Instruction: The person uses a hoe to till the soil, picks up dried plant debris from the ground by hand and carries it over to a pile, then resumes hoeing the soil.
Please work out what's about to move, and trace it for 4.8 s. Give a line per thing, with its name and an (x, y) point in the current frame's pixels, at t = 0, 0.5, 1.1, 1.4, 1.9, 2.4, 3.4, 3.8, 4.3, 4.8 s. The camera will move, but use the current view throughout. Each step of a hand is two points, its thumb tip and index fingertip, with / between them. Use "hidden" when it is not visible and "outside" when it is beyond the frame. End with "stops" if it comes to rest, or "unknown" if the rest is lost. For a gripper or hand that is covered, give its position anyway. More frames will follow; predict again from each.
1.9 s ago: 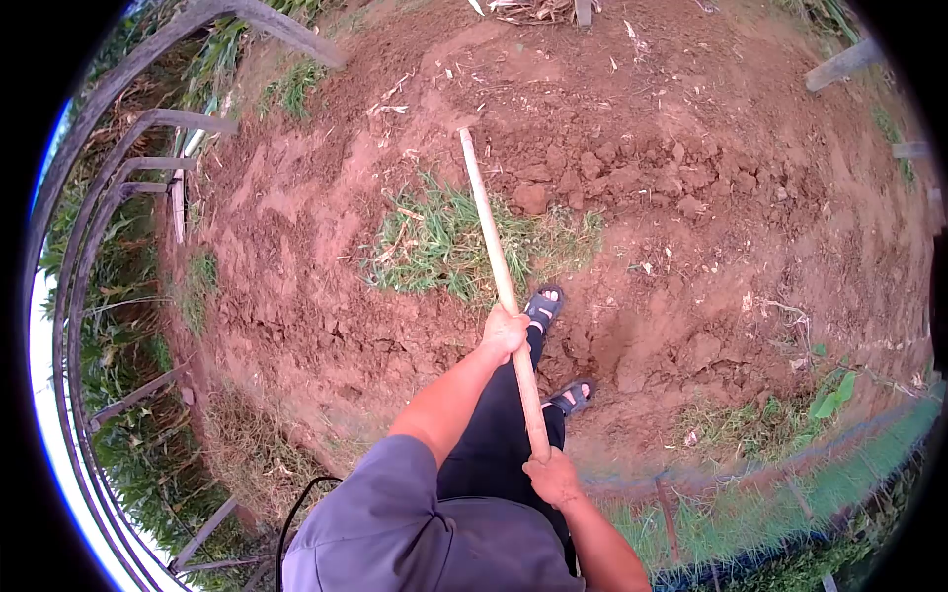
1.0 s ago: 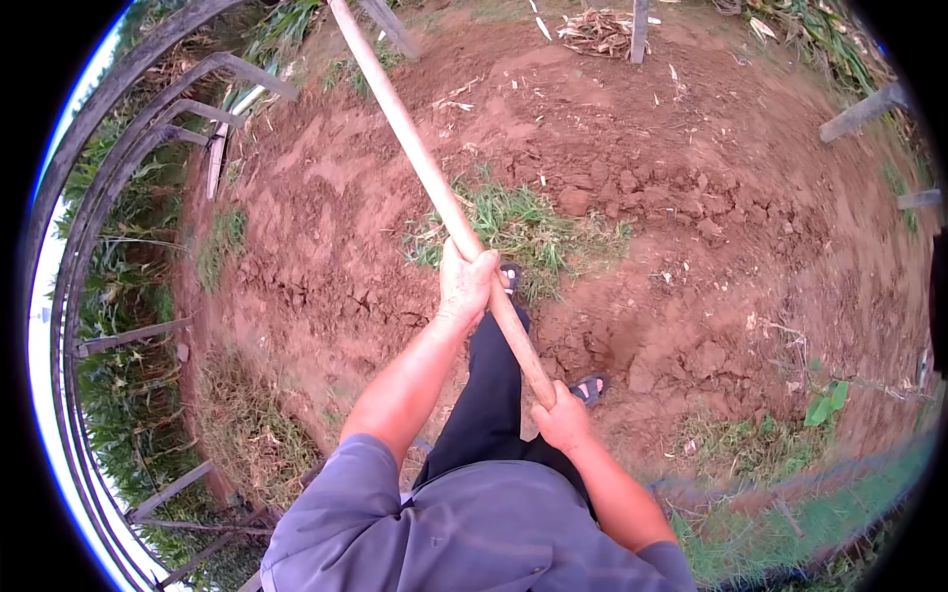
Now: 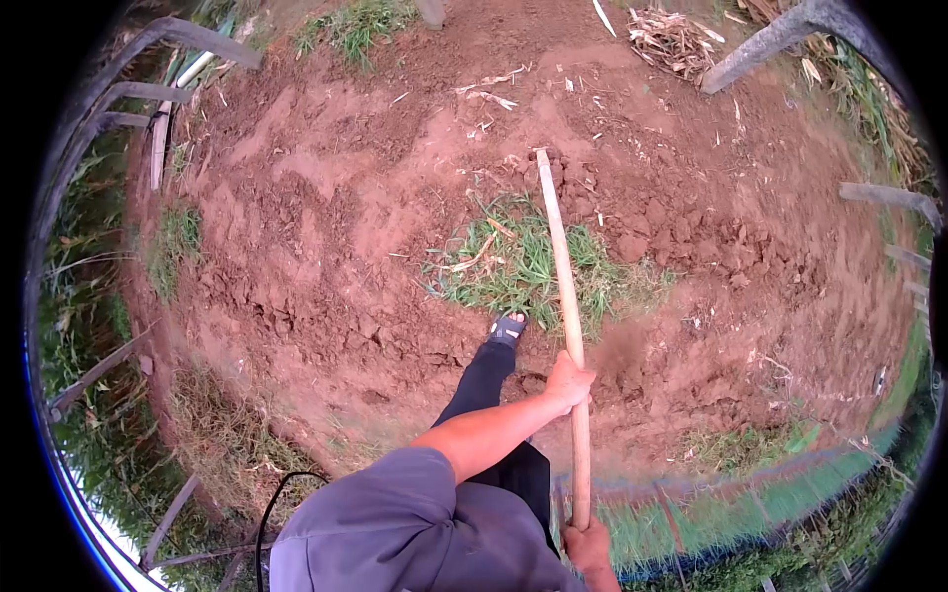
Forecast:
long wooden-handled hoe: (572, 326) (544, 244) (502, 355) (465, 254) (432, 314) (384, 263) (305, 247) (404, 299) (397, 281) (349, 222)
left hand: (590, 370)/(577, 363) (559, 302)/(546, 290) (521, 372)/(512, 365) (483, 308)/(473, 297) (450, 362)/(442, 356) (408, 316)/(399, 306) (334, 264)/(328, 253) (427, 333)/(421, 330) (426, 318)/(420, 315) (371, 256)/(361, 257)
right hand: (563, 530)/(567, 528) (516, 453)/(521, 449) (503, 512)/(511, 507) (471, 452)/(477, 449) (437, 509)/(451, 507) (419, 463)/(436, 460) (427, 426)/(436, 416) (435, 459)/(442, 457) (437, 457)/(444, 455) (404, 391)/(409, 387)

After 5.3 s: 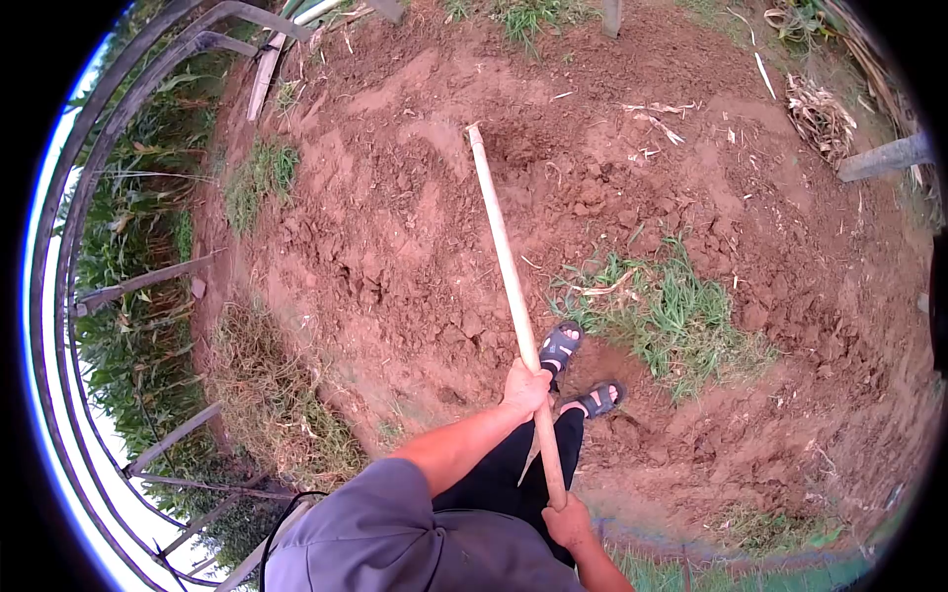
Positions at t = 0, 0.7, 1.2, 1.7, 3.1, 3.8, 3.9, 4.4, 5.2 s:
long wooden-handled hoe: (520, 314) (486, 270) (392, 271) (426, 236) (301, 155) (312, 197) (293, 174) (330, 189) (314, 187)
left hand: (549, 372)/(538, 367) (506, 308)/(499, 310) (441, 319)/(432, 317) (449, 264)/(444, 263) (316, 158)/(314, 160) (321, 203)/(320, 207) (302, 176)/(301, 179) (342, 197)/(341, 201) (317, 190)/(316, 194)
right hand: (547, 507)/(555, 503) (504, 442)/(509, 442) (508, 456)/(520, 444) (433, 394)/(448, 396) (364, 299)/(381, 292) (321, 316)/(338, 313) (316, 275)/(332, 271) (320, 300)/(336, 303) (280, 274)/(291, 274)

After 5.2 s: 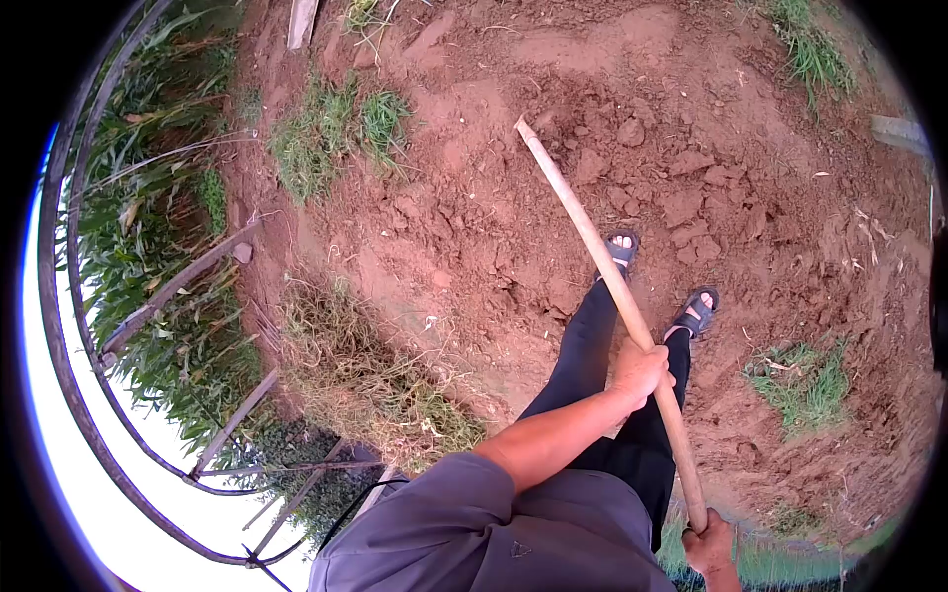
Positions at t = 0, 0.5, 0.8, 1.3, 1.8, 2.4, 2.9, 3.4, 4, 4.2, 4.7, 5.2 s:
long wooden-handled hoe: (628, 308) (452, 137) (553, 227) (404, 186) (496, 187) (441, 227) (405, 122) (382, 170) (382, 153) (369, 162) (367, 128) (299, 113)
left hand: (666, 348)/(658, 349) (482, 143)/(473, 144) (591, 258)/(583, 258) (434, 193)/(424, 191) (531, 209)/(524, 213) (495, 253)/(492, 256) (420, 122)/(420, 127) (387, 185)/(387, 189) (390, 166)/(390, 168) (384, 174)/(382, 177) (382, 137)/(381, 138) (312, 111)/(311, 113)
right hand: (690, 533)/(697, 526) (554, 349)/(565, 341) (633, 458)/(641, 453) (561, 360)/(570, 342) (581, 366)/(592, 360) (605, 402)/(615, 387) (451, 279)/(466, 274) (417, 354)/(429, 351) (391, 338)/(405, 337) (398, 344)/(413, 342) (384, 263)/(399, 262) (371, 199)/(383, 192)

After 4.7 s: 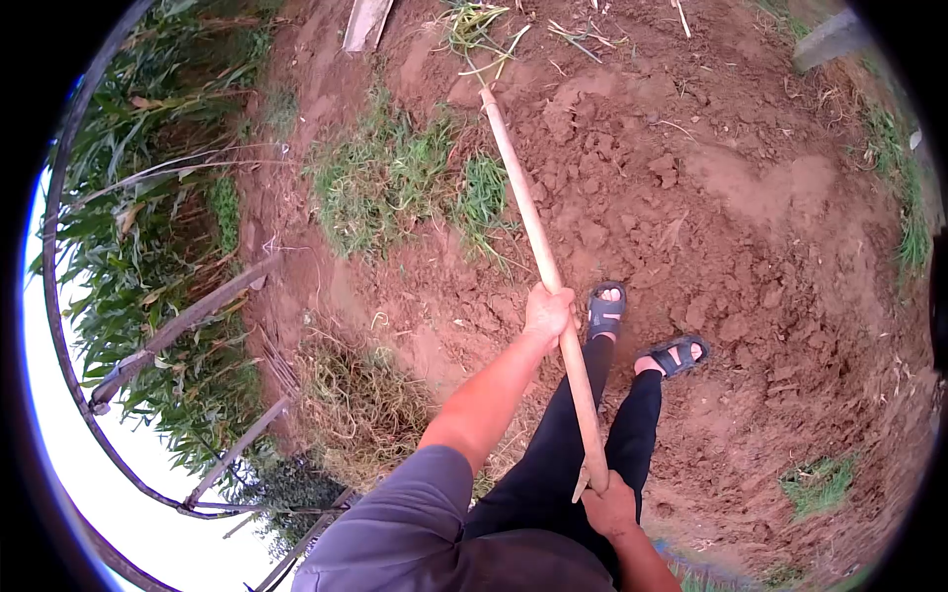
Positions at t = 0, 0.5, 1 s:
long wooden-handled hoe: (548, 269) (442, 220) (494, 275)
left hand: (572, 292)/(566, 290) (483, 235)/(472, 232) (530, 306)/(521, 301)
right hand: (590, 490)/(601, 483) (585, 418)/(594, 403) (577, 477)/(589, 468)

